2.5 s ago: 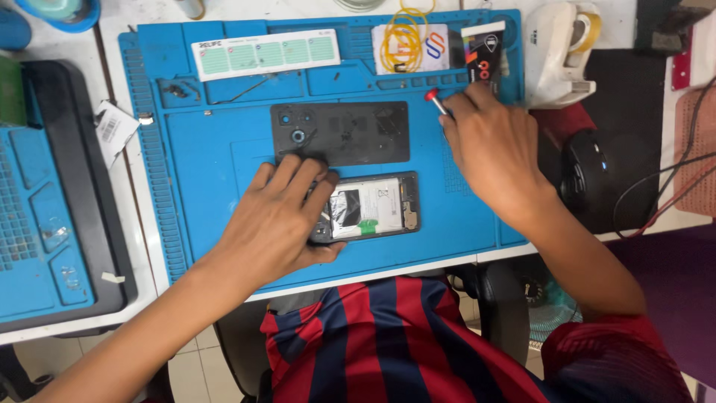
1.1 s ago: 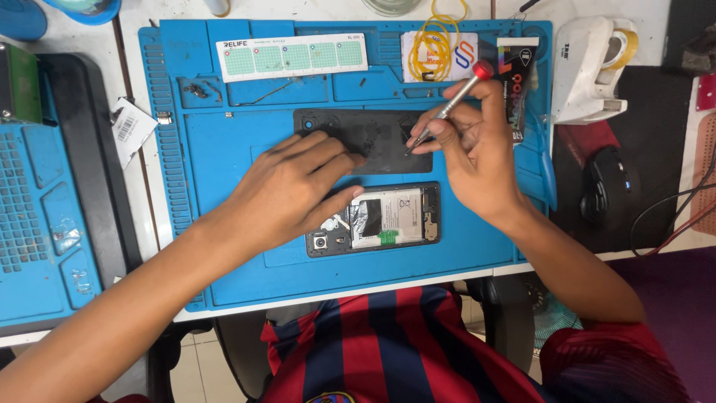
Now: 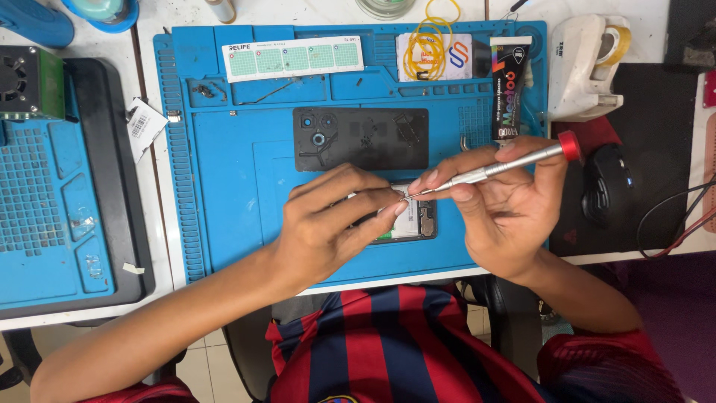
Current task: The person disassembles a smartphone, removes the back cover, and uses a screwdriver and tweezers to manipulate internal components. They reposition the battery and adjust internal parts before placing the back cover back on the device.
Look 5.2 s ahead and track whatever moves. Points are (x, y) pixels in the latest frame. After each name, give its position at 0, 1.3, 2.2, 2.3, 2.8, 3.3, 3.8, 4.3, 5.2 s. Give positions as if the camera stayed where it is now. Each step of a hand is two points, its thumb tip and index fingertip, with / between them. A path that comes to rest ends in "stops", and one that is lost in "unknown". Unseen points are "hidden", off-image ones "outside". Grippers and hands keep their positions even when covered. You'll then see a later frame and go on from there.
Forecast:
silver screwdriver with red cap: (492, 170) (502, 202) (518, 227) (517, 218) (524, 226) (512, 230) (506, 188) (491, 190) (459, 208)
tiny screw: (406, 196) (430, 208) (434, 207) (434, 205) (437, 202) (440, 198) (444, 194) (441, 196) hidden
left hand: (401, 209)/(396, 200) (416, 217)/(417, 206) (421, 215)/(425, 202) (417, 221)/(427, 204) (412, 221)/(426, 205) (416, 221)/(427, 203) (407, 224)/(422, 199) (414, 243)/(411, 212) (413, 249)/(412, 199)
right hand: (445, 171)/(492, 122) (447, 188)/(589, 161) (554, 223)/(456, 208) (489, 227)/(519, 164) (481, 229)/(485, 198) (480, 238)/(485, 195) (459, 185)/(572, 143) (446, 193)/(535, 145) (420, 219)/(455, 179)

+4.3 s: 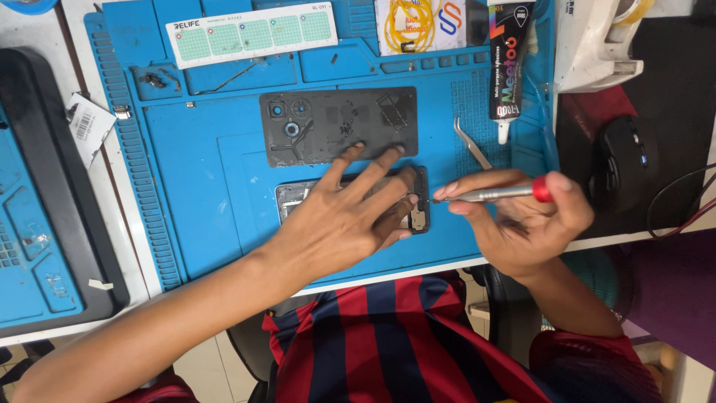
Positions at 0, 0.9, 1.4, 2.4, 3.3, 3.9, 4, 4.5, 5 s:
silver screwdriver with red cap: (492, 195) (454, 212) (446, 213) (446, 213) (487, 188) (493, 182) (497, 181) (499, 195) (486, 205)
left hand: (406, 237)/(403, 201) (405, 242)/(404, 188) (407, 243)/(399, 174) (336, 132)/(333, 127) (348, 146)/(341, 146) (354, 138)/(344, 128) (367, 151)/(350, 131) (389, 187)/(382, 157) (393, 195)/(380, 165)
right hand: (440, 190)/(551, 149) (410, 218)/(449, 184) (428, 217)/(456, 197) (440, 194)/(461, 190) (497, 184)/(544, 162) (501, 184)/(552, 160) (508, 182)/(562, 164) (524, 199)/(594, 182) (465, 205)/(560, 185)

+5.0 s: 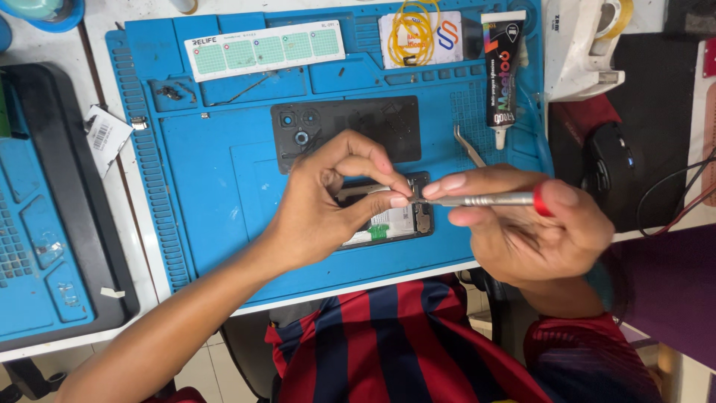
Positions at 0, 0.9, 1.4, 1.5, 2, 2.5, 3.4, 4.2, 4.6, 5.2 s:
silver screwdriver with red cap: (488, 200) (457, 192) (450, 200) (449, 200) (456, 200) (456, 192) (481, 183) (498, 182) (502, 184) (510, 197)
left hand: (399, 199)/(386, 171) (386, 252)/(403, 170) (388, 250)/(402, 167) (397, 254)/(403, 173) (335, 153)/(350, 139) (335, 150)/(345, 131) (347, 139)/(351, 126) (390, 176)/(383, 142) (397, 188)/(384, 162) (394, 179)/(384, 158)
right hand: (468, 204)/(554, 176) (443, 200)/(473, 175) (436, 222)/(450, 197) (444, 209)/(452, 197) (444, 199)/(460, 183) (443, 177)/(455, 159) (485, 176)/(514, 152) (530, 183)/(590, 174) (526, 182)/(594, 161) (524, 204)/(611, 183)

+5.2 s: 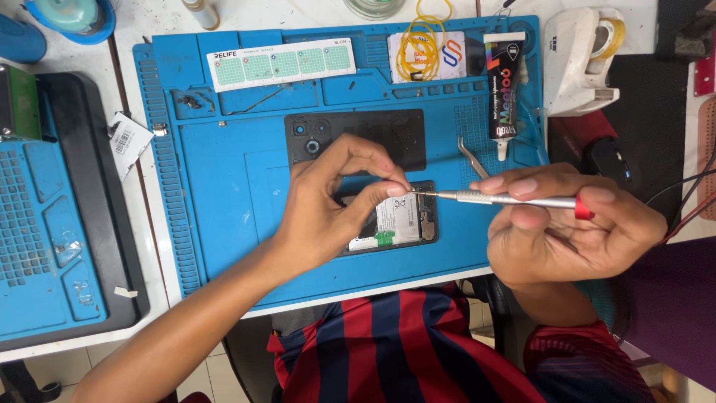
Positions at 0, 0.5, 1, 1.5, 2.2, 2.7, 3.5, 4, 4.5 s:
silver screwdriver with red cap: (506, 200) (495, 199) (465, 172) (454, 177) (447, 179) (455, 179) (441, 159) (449, 163) (495, 173)
left hand: (396, 187)/(388, 167) (396, 192)/(383, 172) (383, 173)/(380, 152) (346, 147)/(352, 138) (348, 157)/(352, 145) (342, 155)/(349, 144) (393, 156)/(390, 144) (394, 159)/(384, 131) (396, 175)/(392, 132)
right hand: (519, 207)/(596, 186) (468, 184)/(584, 178) (455, 174)/(495, 138) (442, 180)/(471, 151) (437, 183)/(464, 154) (412, 176)/(458, 136) (413, 172)/(426, 152) (433, 174)/(458, 148) (520, 160)/(581, 144)

